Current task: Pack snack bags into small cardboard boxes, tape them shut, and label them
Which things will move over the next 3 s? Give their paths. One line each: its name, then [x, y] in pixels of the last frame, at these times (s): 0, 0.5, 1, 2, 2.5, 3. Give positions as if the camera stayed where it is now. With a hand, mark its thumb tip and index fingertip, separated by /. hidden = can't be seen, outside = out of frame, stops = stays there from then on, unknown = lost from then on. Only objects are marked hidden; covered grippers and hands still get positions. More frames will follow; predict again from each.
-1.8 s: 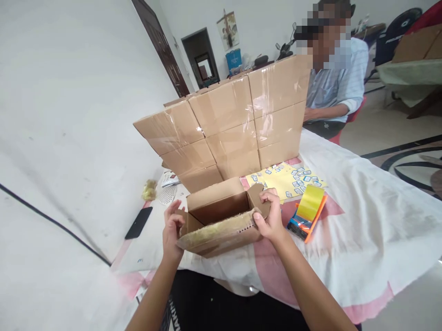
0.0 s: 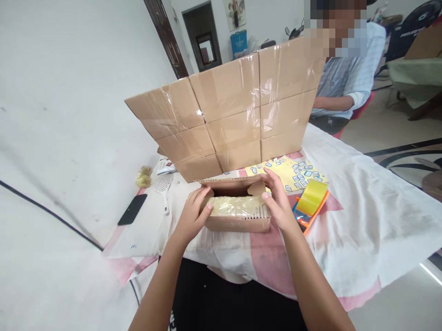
small cardboard box: [237, 204] [238, 207] [235, 196] [235, 191] [237, 195] [237, 195]
orange and blue tape dispenser with yellow tape roll: [310, 204] [304, 205] [301, 205] [296, 204] [309, 210] [321, 214]
left hand: [209, 204]/[209, 189] [231, 216]/[224, 195] [240, 206]/[236, 192] [252, 199]/[259, 197] [305, 229]/[312, 238] [303, 251]/[312, 263]
right hand: [262, 192]/[263, 171] [318, 181]/[314, 176] unknown

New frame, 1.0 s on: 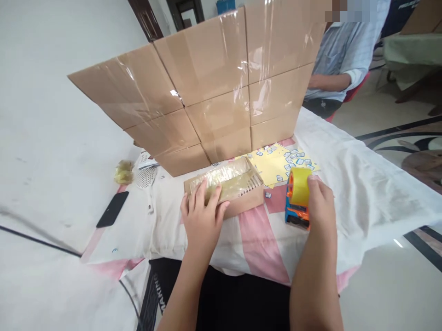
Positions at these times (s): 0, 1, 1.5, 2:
orange and blue tape dispenser with yellow tape roll: [294, 198] [288, 195] [302, 202] [314, 206]
left hand: [228, 202]/[223, 187] [241, 195]/[249, 192] [298, 226]/[305, 235] [296, 247]/[304, 259]

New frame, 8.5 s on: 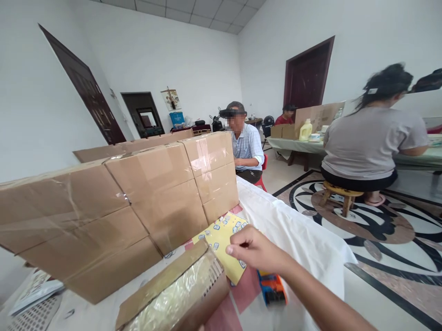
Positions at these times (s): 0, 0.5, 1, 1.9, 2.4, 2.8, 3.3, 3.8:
small cardboard box: [178, 295] [176, 306] [173, 316] [173, 310] [184, 304] [172, 328] stops
orange and blue tape dispenser with yellow tape roll: [272, 286] [272, 286] [272, 286] [272, 286] [272, 286] [272, 286] [261, 271] [283, 234]
strip of clear tape: [215, 285] outside [178, 303] [176, 288] [188, 277] hidden hidden hidden
right hand: [224, 251]/[247, 254] outside [207, 245]/[223, 253] [170, 275]/[184, 276] [189, 244]/[192, 232] unknown

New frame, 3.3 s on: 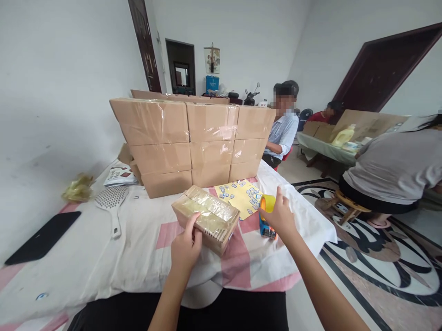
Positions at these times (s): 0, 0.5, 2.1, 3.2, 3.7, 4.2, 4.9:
orange and blue tape dispenser with yellow tape roll: [268, 215] [289, 205] stops
right hand: [261, 207]/[277, 189] [284, 198]/[293, 186] [258, 194]/[253, 192] [260, 192]/[256, 189] [258, 186]/[255, 187] [259, 187]/[256, 189] [253, 188]/[249, 186]

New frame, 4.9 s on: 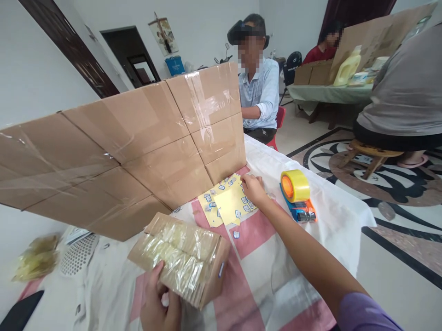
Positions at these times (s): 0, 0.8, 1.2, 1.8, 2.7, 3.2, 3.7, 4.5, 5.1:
small cardboard box: [181, 259] [180, 258] [180, 255] [181, 252] stops
small blue and white label sticker: hidden [241, 194] [228, 267] [223, 265] [237, 286] hidden hidden hidden hidden
small blue and white label sticker: hidden hidden hidden hidden hidden hidden [244, 194] [220, 265] [221, 266]
right hand: [245, 183]/[240, 182] [244, 197]/[237, 197] [231, 270]/[224, 267] [225, 264]/[222, 264] [242, 280]/[243, 280] [242, 199]/[240, 199] [248, 198]/[240, 193] [228, 269]/[224, 268] [227, 265]/[224, 269]

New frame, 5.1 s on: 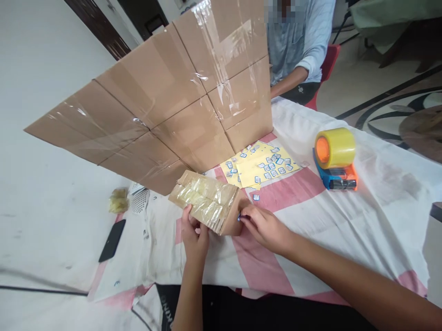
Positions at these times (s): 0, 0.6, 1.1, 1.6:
right hand: [245, 218]/[243, 220] [243, 221]/[241, 222] [243, 220]/[241, 221] [239, 214]/[242, 193]

